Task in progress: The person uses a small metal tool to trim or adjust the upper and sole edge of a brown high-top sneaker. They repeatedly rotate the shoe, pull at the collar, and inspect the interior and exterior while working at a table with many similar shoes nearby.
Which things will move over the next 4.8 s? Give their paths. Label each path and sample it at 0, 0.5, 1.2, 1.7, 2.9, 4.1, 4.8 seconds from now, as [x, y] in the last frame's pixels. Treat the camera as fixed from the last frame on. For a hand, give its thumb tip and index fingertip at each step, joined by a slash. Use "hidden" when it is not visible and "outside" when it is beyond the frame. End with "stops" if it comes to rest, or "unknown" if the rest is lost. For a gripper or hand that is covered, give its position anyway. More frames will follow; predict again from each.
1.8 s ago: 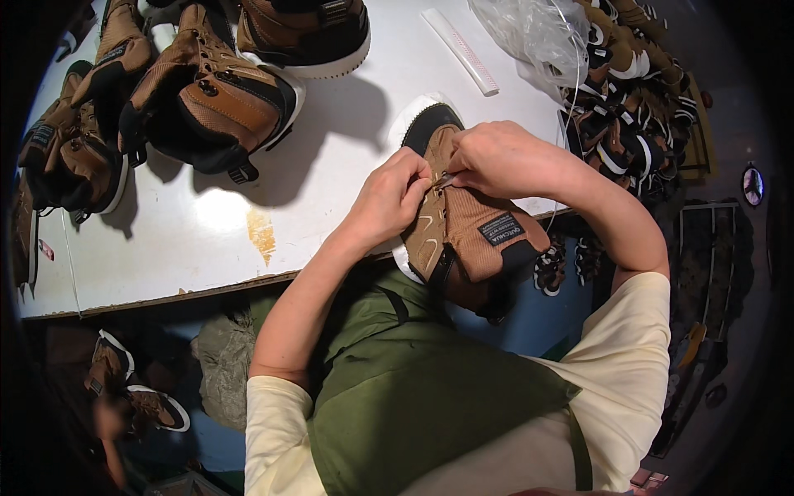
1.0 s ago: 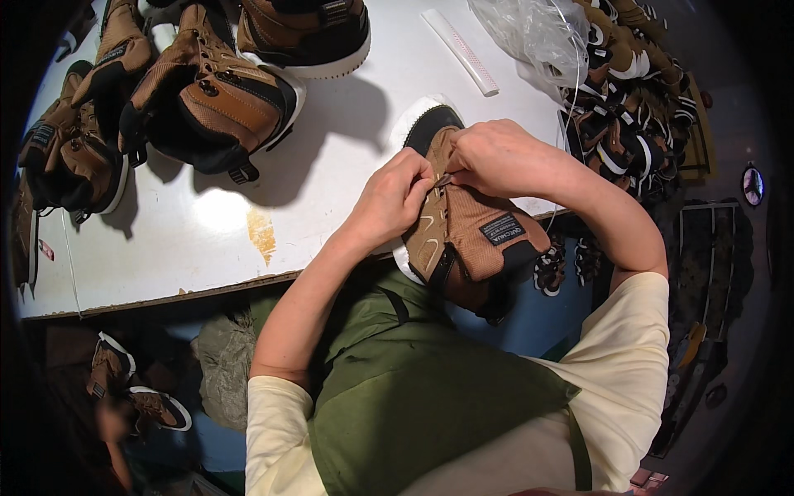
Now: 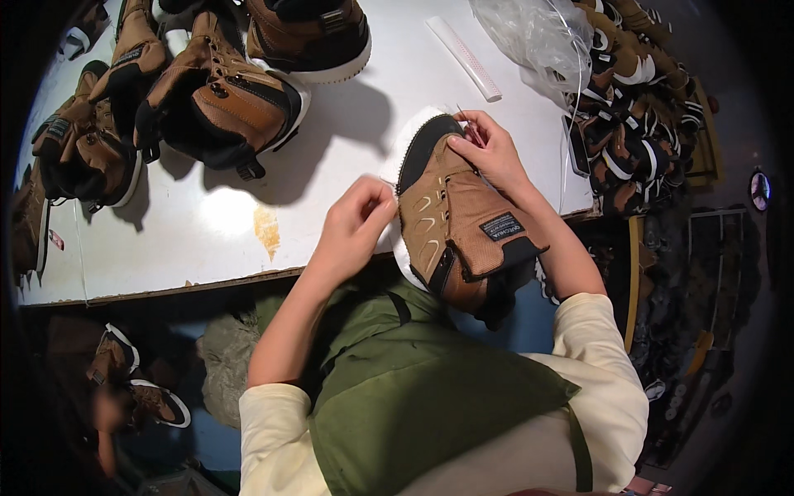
brown high-top sneaker: [459, 217] [452, 213] [457, 222] [459, 231] [454, 246] [458, 251] [460, 251]
small metal thread snips: [470, 128] [469, 129] [467, 132] [468, 140] [485, 136] [470, 144] [478, 144]
left hand: [393, 208]/[389, 211] [372, 287]/[378, 270] [418, 170]/[402, 144] [429, 187]/[429, 159] [422, 196]/[426, 179] [427, 204]/[421, 194] [434, 209]/[433, 203]
right hand: [451, 139]/[455, 124] [449, 139]/[451, 127] [445, 145]/[447, 126] [444, 153]/[440, 133] [455, 142]/[450, 144] [448, 165]/[442, 165] [458, 167]/[441, 157]

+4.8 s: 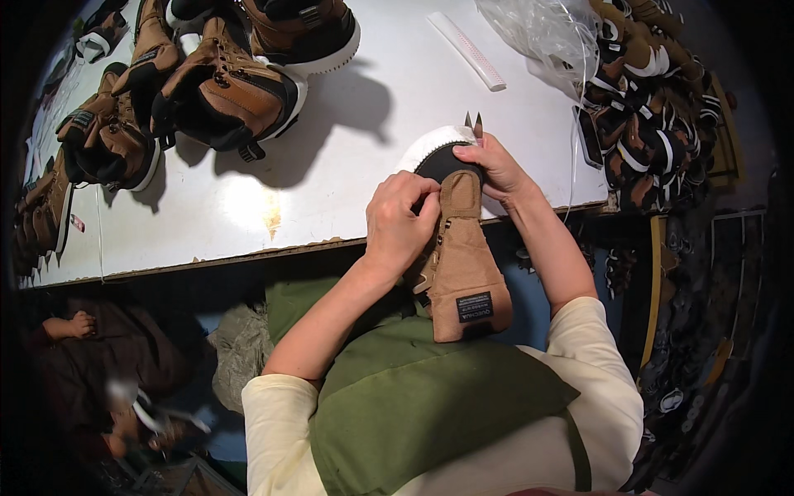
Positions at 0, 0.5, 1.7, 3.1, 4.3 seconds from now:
brown high-top sneaker: [459, 236] [457, 233] [451, 233] [449, 236] [450, 217]
small metal thread snips: [475, 128] [475, 127] [464, 123] [463, 125] [492, 102]
left hand: [430, 192]/[429, 186] [424, 187]/[420, 183] [413, 187]/[409, 188] [411, 190]/[407, 187] [388, 182]/[399, 178]
right hand: [455, 151]/[440, 143] [454, 153]/[438, 139] [439, 154]/[426, 138] [440, 155]/[427, 137] [479, 123]/[460, 105]

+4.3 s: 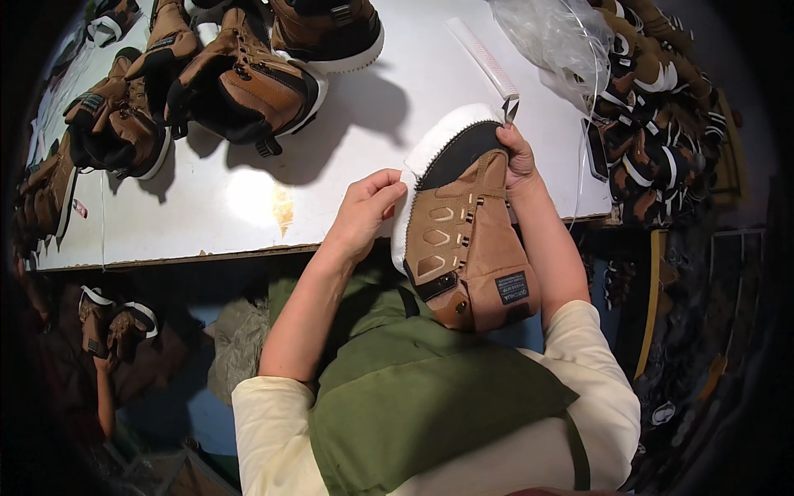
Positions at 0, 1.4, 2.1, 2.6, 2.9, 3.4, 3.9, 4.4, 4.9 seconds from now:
brown high-top sneaker: [462, 223] [446, 214] [443, 223] stops
small metal thread snips: [509, 113] [486, 107] [429, 150] [424, 148] [421, 150] [418, 148] [418, 149] [415, 155] [410, 160]
left hand: [403, 185]/[414, 181] [386, 170]/[384, 172] [371, 177]/[368, 173] [384, 180]/[384, 174] [385, 185]/[381, 179] [383, 184]/[385, 174] [380, 186]/[381, 175] [372, 188]/[368, 181] [380, 187]/[380, 178]
right hand: [495, 133]/[477, 113] [456, 118]/[465, 106] [425, 164]/[432, 152] [428, 161]/[428, 148] [428, 162]/[427, 146] [428, 160]/[427, 147] [429, 160]/[429, 147] [425, 165]/[426, 151] [421, 170]/[423, 156]

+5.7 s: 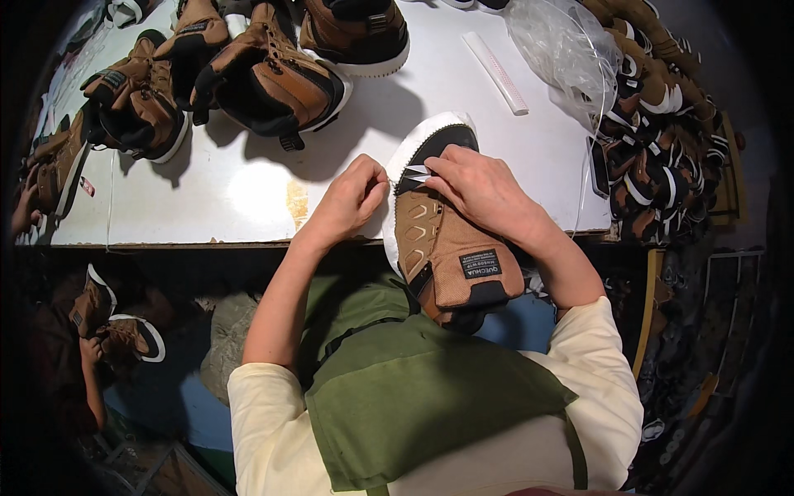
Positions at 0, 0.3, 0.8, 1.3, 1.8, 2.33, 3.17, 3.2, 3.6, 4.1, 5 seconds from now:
brown high-top sneaker: [447, 228] [446, 228] [445, 229] [446, 229] [446, 229] [446, 229] [452, 219] [452, 220] [459, 222] [464, 227] [491, 202]
small metal thread snips: [419, 174] [414, 180] [400, 185] [400, 184] [400, 183] [400, 184] [501, 306] [499, 305] hidden hidden [589, 189]
left hand: [384, 185]/[379, 184] [385, 184]/[379, 183] [384, 185]/[379, 184] [386, 185]/[381, 183] [387, 184]/[382, 182] [385, 182]/[380, 181] [445, 320]/[431, 261] [453, 318]/[439, 259] [453, 305]/[468, 258] [450, 302]/[451, 267] [459, 214]/[472, 201]
right hand: [431, 183]/[434, 168] [426, 189]/[437, 181] [421, 187]/[424, 182] [414, 186]/[418, 180] [417, 186]/[422, 182] [417, 185]/[422, 182] [490, 297]/[492, 266] [491, 284]/[487, 263] [503, 274]/[508, 253] [516, 268]/[518, 250] [567, 188]/[557, 177]

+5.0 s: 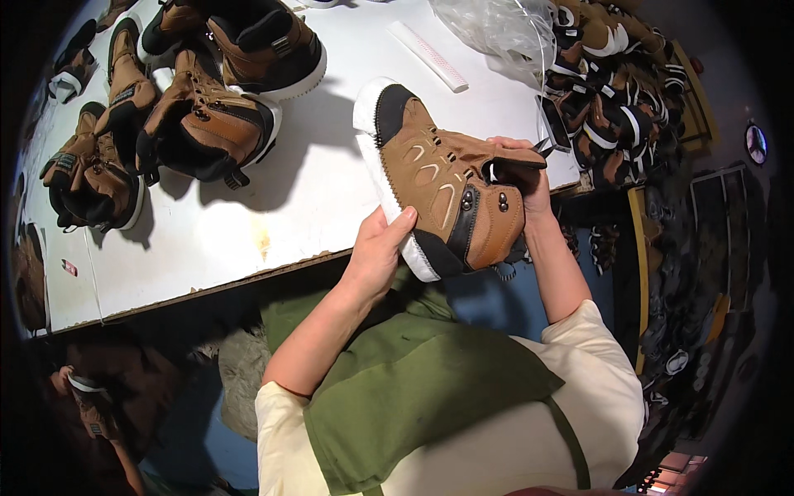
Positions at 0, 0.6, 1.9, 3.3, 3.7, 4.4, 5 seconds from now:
brown high-top sneaker: [444, 186] [442, 176] [446, 124] [433, 76] [428, 78] [419, 88] [413, 132]
small metal thread snips: [543, 149] [538, 132] hidden [506, 6] [489, 1] [493, 16] hidden
left hand: [412, 208]/[424, 190] [344, 222]/[351, 215] [409, 156]/[411, 151] [359, 109]/[383, 94] [357, 117]/[379, 101] [355, 122]/[374, 111] [412, 206]/[381, 138]
right hand: [520, 153]/[508, 145] [505, 142]/[497, 131] [488, 86]/[481, 84] [477, 9]/[468, 13] [461, 4]/[452, 8] [453, 16]/[446, 6] [465, 87]/[465, 72]

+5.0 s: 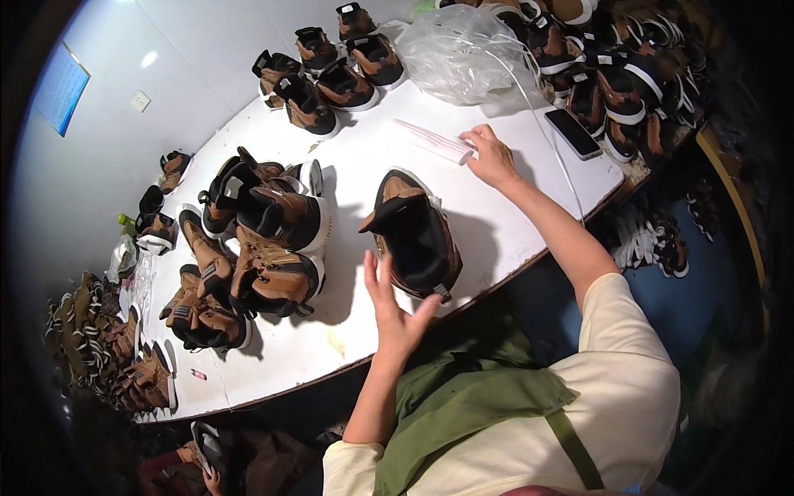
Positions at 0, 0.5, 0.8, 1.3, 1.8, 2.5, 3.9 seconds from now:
brown high-top sneaker: [414, 238] [422, 210] [450, 178] stops
long white paper strip: [434, 140] [428, 125] [461, 115] hidden hidden hidden hidden
brown high-top sneaker: [280, 213] [280, 213] [280, 213] [280, 213] [314, 202] [416, 246] [436, 261]
left hand: [438, 297]/[389, 255] [451, 256]/[432, 233] [481, 213]/[468, 190] [405, 255]/[395, 246] [315, 280]/[308, 266] [366, 274]/[378, 253] [397, 303]/[405, 296]
right hand: [468, 156]/[461, 142] [471, 124]/[470, 123] [510, 124]/[506, 117] [304, 216]/[277, 181] [340, 192]/[345, 173] [504, 210]/[489, 218] [425, 232]/[414, 237]

